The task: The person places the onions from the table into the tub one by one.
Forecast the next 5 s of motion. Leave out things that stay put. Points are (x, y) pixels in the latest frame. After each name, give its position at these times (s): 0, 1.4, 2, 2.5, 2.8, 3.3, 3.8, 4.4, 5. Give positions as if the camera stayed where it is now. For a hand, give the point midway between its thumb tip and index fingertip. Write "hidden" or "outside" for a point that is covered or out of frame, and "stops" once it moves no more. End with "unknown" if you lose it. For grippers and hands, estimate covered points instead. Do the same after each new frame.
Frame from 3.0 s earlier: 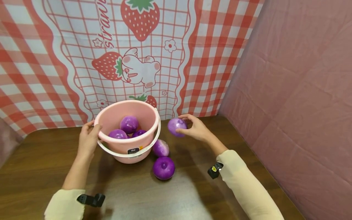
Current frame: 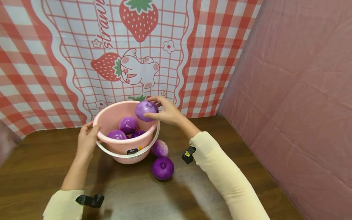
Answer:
pale purple onion: (146, 111) (136, 116) (140, 132) stops
right hand: (149, 108) (139, 113) (139, 114) (145, 111) (153, 108) (164, 113) (169, 125) (165, 138) (164, 144)

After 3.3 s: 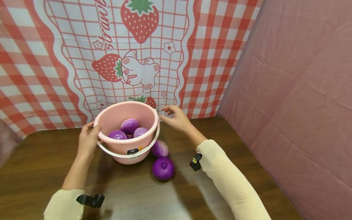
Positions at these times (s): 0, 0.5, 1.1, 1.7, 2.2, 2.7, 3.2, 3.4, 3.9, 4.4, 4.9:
purple and white onion: (160, 149) (160, 149) (160, 149) (160, 149) (159, 149) (163, 146) (169, 137) (171, 134) (174, 129) (177, 124) (176, 120)
right hand: (164, 113) (169, 126) (166, 138) (164, 144) (163, 146) (166, 143) (173, 134) (175, 130) (178, 125) (180, 121) (180, 117)

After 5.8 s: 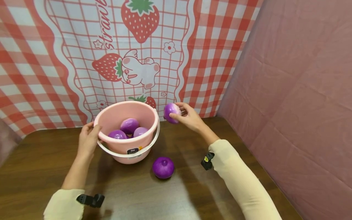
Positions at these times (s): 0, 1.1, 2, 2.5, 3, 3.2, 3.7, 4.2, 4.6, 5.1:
purple and white onion: (172, 113) (165, 108) (159, 106) (155, 106) (150, 106) (149, 105) (146, 106) (143, 107) (140, 106) (134, 108)
right hand: (176, 109) (170, 104) (164, 103) (159, 102) (154, 103) (153, 102) (151, 103) (146, 104) (144, 102) (138, 104)

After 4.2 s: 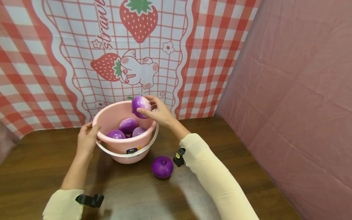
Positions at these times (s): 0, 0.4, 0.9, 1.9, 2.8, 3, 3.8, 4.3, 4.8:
purple and white onion: (141, 107) (138, 105) (132, 107) (131, 108) (113, 119) stops
right hand: (145, 104) (142, 102) (137, 104) (135, 105) (143, 102) (147, 102) (162, 110) (164, 115) (167, 123)

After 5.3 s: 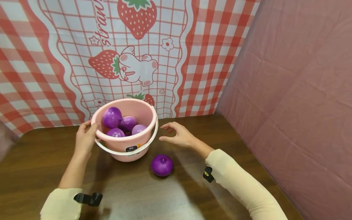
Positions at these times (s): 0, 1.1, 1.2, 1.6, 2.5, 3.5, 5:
dark purple onion: (162, 166) (162, 166) (162, 166) (162, 165) (162, 164) (166, 155) (171, 140)
right hand: (165, 133) (163, 157) (163, 159) (164, 161) (165, 161) (169, 152) (175, 137)

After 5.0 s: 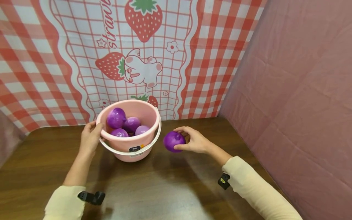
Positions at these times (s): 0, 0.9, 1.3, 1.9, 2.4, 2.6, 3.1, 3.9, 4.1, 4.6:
dark purple onion: (174, 142) (175, 135) (175, 131) (175, 124) (172, 120) (170, 116) (166, 113) (162, 110) (160, 109) (156, 107)
right hand: (178, 139) (179, 131) (178, 128) (179, 120) (176, 116) (174, 112) (171, 109) (167, 105) (165, 104) (161, 103)

